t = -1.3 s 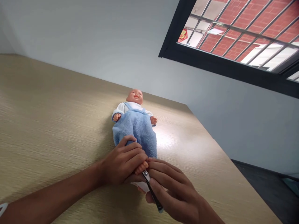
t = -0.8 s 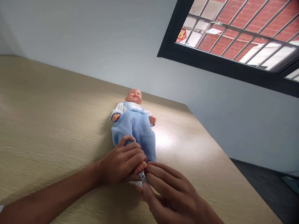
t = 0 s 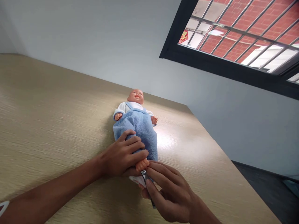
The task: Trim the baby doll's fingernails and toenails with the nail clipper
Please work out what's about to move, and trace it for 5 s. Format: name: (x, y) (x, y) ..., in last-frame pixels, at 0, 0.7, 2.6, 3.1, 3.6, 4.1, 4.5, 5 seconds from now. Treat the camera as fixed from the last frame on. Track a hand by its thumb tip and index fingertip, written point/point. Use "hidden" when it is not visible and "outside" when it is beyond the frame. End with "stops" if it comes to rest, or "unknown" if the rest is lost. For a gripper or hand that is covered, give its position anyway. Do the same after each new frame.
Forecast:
metal nail clipper: (148, 184) (147, 184) (161, 138) (148, 121) (149, 124) (141, 133) stops
baby doll in blue overalls: (135, 126) (136, 126) (146, 147) (142, 146) (143, 139) (141, 144) stops
right hand: (151, 179)/(145, 185) (150, 181)/(146, 190) (161, 139)/(160, 134) (148, 120)/(146, 121) (146, 129)/(148, 126) (139, 138)/(138, 132) (138, 136)/(137, 131) (138, 137)/(136, 135)

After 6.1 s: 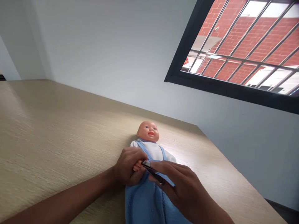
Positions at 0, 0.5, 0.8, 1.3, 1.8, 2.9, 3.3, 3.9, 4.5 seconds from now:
metal nail clipper: (153, 172) (143, 169) (155, 171) (152, 175) (143, 172) (136, 179) (125, 208) (149, 218) (150, 216)
baby doll in blue overalls: (149, 185) (145, 189) (147, 188) (147, 189) (145, 192) (152, 174) (159, 180) (155, 175) (154, 174)
right hand: (153, 174)/(147, 171) (157, 183)/(140, 175) (154, 175)/(152, 167) (155, 176)/(147, 173) (158, 183)/(142, 178) (148, 196)/(135, 185) (143, 204)/(137, 214) (147, 218)/(166, 220) (152, 216)/(165, 217)

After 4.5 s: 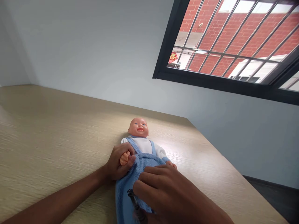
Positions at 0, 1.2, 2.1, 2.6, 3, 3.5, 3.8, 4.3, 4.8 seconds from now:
metal nail clipper: (135, 204) (133, 173) (142, 169) (204, 148) (202, 168) (200, 179) (196, 190) (192, 186) (190, 185)
baby doll in blue overalls: (141, 166) (134, 183) (136, 180) (143, 177) (146, 180) (150, 183) (149, 185) stops
left hand: (135, 156)/(133, 160) (135, 156)/(132, 160) (134, 157)/(131, 159) (129, 177)/(125, 167) (168, 177)/(172, 168) (172, 177)/(173, 176) (170, 176)/(173, 177) (171, 172)/(172, 173) (172, 171)/(171, 173)
right hand: (138, 204)/(148, 202) (137, 170)/(131, 170) (139, 172)/(139, 166) (198, 152)/(198, 150) (197, 169)/(198, 168) (194, 183)/(201, 182) (194, 194)/(198, 194) (186, 192)/(189, 187) (186, 188)/(187, 189)

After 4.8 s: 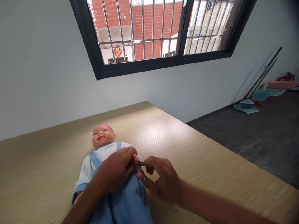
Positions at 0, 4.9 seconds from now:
baby doll in blue overalls: (117, 194) (99, 210)

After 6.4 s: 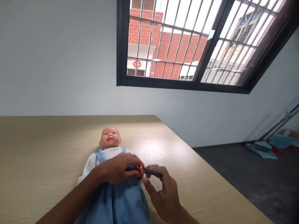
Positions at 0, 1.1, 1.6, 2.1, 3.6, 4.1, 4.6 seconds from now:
metal nail clipper: (152, 173) (144, 179) hidden hidden (147, 172) (147, 192) (151, 207)
baby doll in blue overalls: (114, 189) (115, 195) stops
right hand: (145, 176)/(148, 172) (143, 183)/(142, 180) (144, 179)/(145, 176) (141, 176)/(141, 178) (145, 175)/(146, 173) (148, 197)/(147, 188) (149, 222)/(150, 204)

